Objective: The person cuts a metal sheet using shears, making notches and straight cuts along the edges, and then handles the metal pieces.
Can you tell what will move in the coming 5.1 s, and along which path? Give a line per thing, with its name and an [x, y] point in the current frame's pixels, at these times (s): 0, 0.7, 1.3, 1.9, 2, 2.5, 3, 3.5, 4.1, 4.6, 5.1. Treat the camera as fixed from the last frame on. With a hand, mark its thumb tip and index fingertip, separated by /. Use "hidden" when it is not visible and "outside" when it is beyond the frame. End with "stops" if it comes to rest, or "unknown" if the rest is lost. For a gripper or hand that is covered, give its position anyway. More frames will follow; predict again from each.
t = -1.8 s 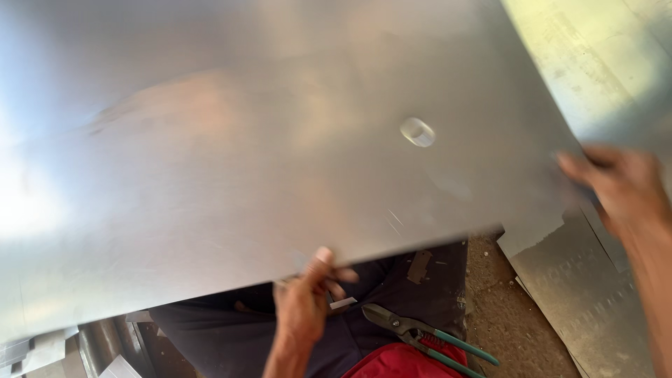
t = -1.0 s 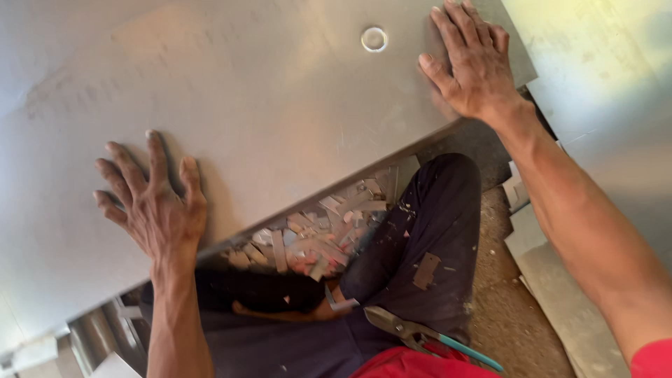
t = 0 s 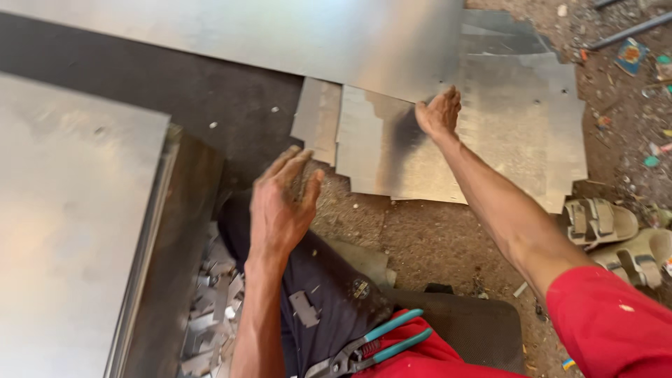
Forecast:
large metal sheet with punched holes: [294, 37] [297, 81] [341, 105] outside outside outside outside outside outside outside outside
teal-handled tin snips: [359, 353] [359, 353] [359, 353] [359, 353] [359, 353] [359, 353] [359, 353] [359, 353] [359, 353] [359, 353] [344, 264]
small dark metal template: [304, 309] [304, 309] [304, 309] [304, 309] [304, 309] [304, 309] [257, 299] [204, 289] [275, 176] [303, 185] [315, 166]
left hand: [320, 172]/[307, 148] [228, 130]/[234, 134] [238, 64]/[232, 91] outside outside outside [194, 284]/[166, 235] [190, 275]/[176, 210] [192, 273]/[189, 208] [232, 280]/[203, 219] [222, 271]/[227, 253]
right hand: [419, 102]/[457, 83] [457, 143]/[455, 142] [470, 169]/[467, 174] [384, 165]/[387, 153] [357, 163]/[363, 142] [210, 175]/[227, 156] [295, 250]/[287, 245] [236, 252]/[229, 240] [271, 181]/[267, 168] [295, 182]/[290, 162] [405, 220]/[402, 207]

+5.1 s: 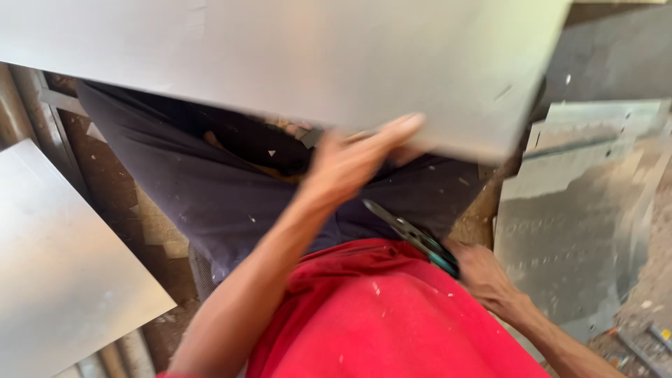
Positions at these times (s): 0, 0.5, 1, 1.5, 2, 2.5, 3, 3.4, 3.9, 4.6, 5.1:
large metal sheet with punched holes: [315, 58] [197, 122] [207, 133] [304, 60] [346, 70] [324, 71] [317, 65] [282, 44] [276, 7] [374, 4] [308, 39]
teal-handled tin snips: [415, 235] [319, 206] [281, 199] [451, 189] [446, 184] [457, 167] [464, 144] [464, 189] [499, 180] [498, 146] [474, 192]
left hand: [407, 128]/[404, 123] [265, 195]/[273, 182] [245, 200]/[248, 190] [411, 126]/[415, 131] [434, 128]/[433, 123] [429, 150]/[427, 150] [425, 162]/[423, 158] [480, 118]/[482, 103] [376, 130]/[378, 133] [486, 104]/[482, 94] [414, 127]/[413, 119]
right hand: [442, 264]/[447, 255] [432, 247]/[394, 216] [409, 227]/[408, 220] [435, 276]/[407, 231] [426, 251]/[411, 233] [427, 228]/[414, 223] [429, 214]/[417, 209] [442, 245]/[440, 240] [452, 239]/[441, 231] [446, 214]/[433, 202] [459, 259]/[438, 237]

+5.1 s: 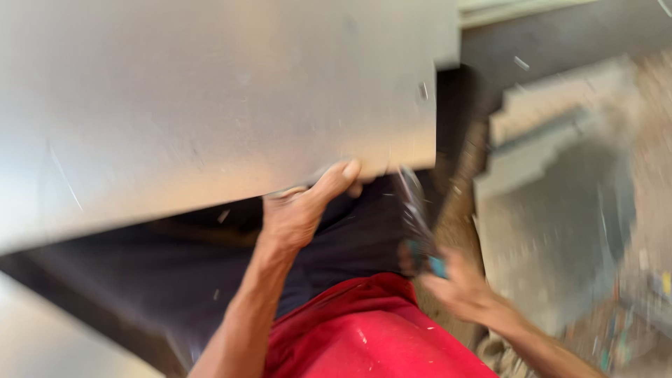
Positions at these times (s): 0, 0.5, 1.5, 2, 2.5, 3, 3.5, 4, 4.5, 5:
large metal sheet with punched holes: [215, 100] [190, 150] [182, 138] [181, 98] [198, 107] [188, 118] [205, 110] [187, 106] [179, 115] [179, 109]
teal-handled tin snips: [418, 223] [369, 192] [376, 196] [390, 189] [376, 194] [380, 198] [409, 191] [361, 184] [401, 182] [381, 185]
left hand: [346, 168]/[345, 158] [277, 212]/[259, 193] [260, 220]/[255, 204] [333, 142]/[333, 132] [344, 136]/[345, 126] [306, 155]/[318, 151] [324, 150]/[331, 143] [334, 135]/[331, 124] [321, 145]/[323, 136] [325, 136]/[324, 127]
right hand: [422, 278]/[402, 255] [417, 226]/[385, 204] [420, 234]/[416, 224] [379, 262]/[364, 241] [372, 258]/[363, 243] [393, 264]/[381, 237] [432, 241]/[430, 235] [344, 253]/[341, 243] [429, 236]/[417, 215] [391, 256]/[373, 229]

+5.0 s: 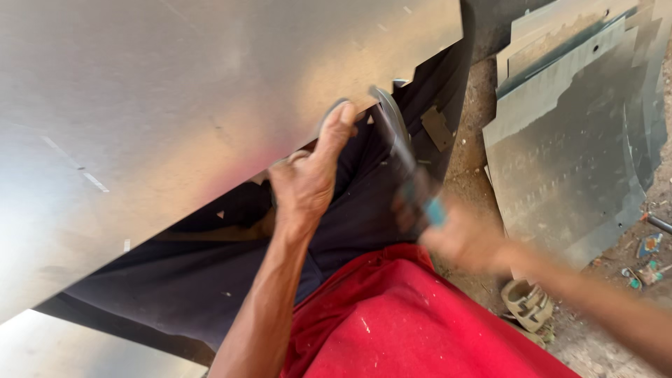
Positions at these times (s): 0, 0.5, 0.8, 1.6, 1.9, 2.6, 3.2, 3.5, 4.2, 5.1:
large metal sheet with punched holes: [178, 100] [190, 92] [171, 106] [167, 80] [154, 111] [168, 132] [132, 134] [123, 135] [84, 193] [16, 258]
teal-handled tin snips: [406, 161] [420, 158] [424, 201] [441, 174] [447, 176] [371, 153] [337, 161] [385, 145] [272, 191] [230, 251]
left hand: [348, 114]/[343, 103] [366, 102]/[365, 99] [410, 100]/[398, 97] [383, 136]/[358, 105] [171, 213]/[175, 216] [252, 159]/[257, 146] [309, 113]/[305, 101] [289, 107]/[288, 115] [237, 264]/[194, 208] [102, 274]/[107, 256]
right hand: [425, 236]/[401, 209] [432, 210]/[438, 193] [423, 248]/[417, 238] [431, 228]/[425, 220] [442, 229]/[431, 224] [431, 188]/[419, 180] [332, 244]/[323, 232] [432, 176]/[434, 167] [336, 225]/[331, 217] [309, 267]/[286, 246]

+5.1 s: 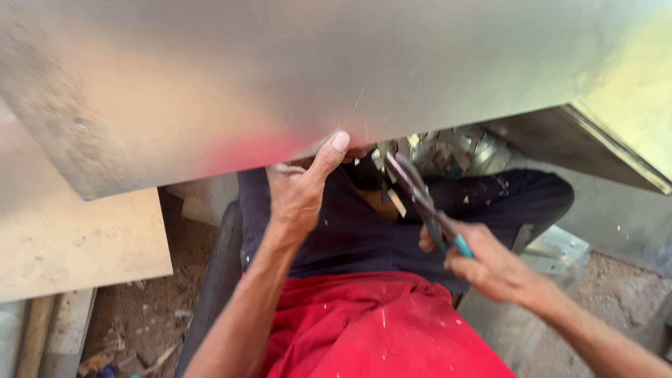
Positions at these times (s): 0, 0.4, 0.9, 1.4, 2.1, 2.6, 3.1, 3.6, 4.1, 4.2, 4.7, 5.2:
large metal sheet with punched holes: [304, 68] [291, 91] [384, 84] [421, 90] [320, 63] [502, 76] [529, 45] [491, 48] [514, 54] [470, 57] [505, 62] [542, 99]
teal-handled tin snips: [426, 206] [422, 182] [543, 216] [596, 211] [604, 286] [604, 286] [604, 286] [604, 286] [604, 286] [604, 286] [484, 268] [509, 297]
small dark metal template: [522, 237] [522, 237] [522, 237] [522, 237] [535, 237] [563, 218] [515, 229] [575, 189] [549, 207] [553, 170] [493, 226] [493, 226]
left hand: [349, 140]/[349, 130] [348, 148]/[350, 143] [482, 164]/[477, 154] [513, 166]/[506, 156] [273, 156]/[259, 164] [514, 189]/[501, 215] [543, 197]/[520, 170] [507, 177]/[489, 191] [535, 194]/[514, 169] [497, 178]/[481, 180] [471, 123]/[458, 131] [586, 216]/[564, 210]
right hand: [451, 264]/[426, 234] [459, 226]/[447, 215] [467, 282]/[452, 259] [495, 255]/[486, 246] [545, 238]/[563, 235] [606, 230]/[621, 223] [633, 184]/[624, 176] [650, 201]/[632, 195] [603, 212]/[603, 203] [612, 193]/[620, 184] [481, 324]/[502, 289] [485, 325]/[481, 317]

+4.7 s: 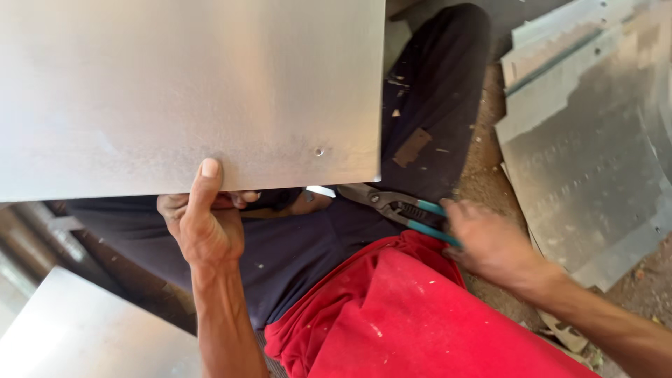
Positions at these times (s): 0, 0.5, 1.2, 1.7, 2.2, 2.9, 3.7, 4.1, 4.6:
large metal sheet with punched holes: [189, 94] [264, 73] [316, 57] [201, 132] [168, 141] [171, 141] [152, 128] [177, 120] [57, 232]
teal-handled tin snips: [399, 208] [452, 205] [459, 149] [404, 216] [280, 217] [279, 214] [296, 199] [345, 191] [190, 262]
left hand: [219, 158]/[229, 164] [410, 112]/[406, 111] [436, 97]/[431, 95] [218, 183]/[217, 187] [209, 225]/[218, 222] [226, 226]/[234, 230] [183, 220]/[153, 221] [244, 191]/[257, 215] [100, 309]/[103, 290]
right hand: [446, 248]/[446, 201] [457, 242]/[452, 236] [462, 213]/[449, 212] [438, 243]/[424, 236] [356, 239]/[324, 221] [342, 231]/[338, 223] [362, 215]/[359, 209] [398, 198]/[386, 199] [292, 236]/[269, 230]

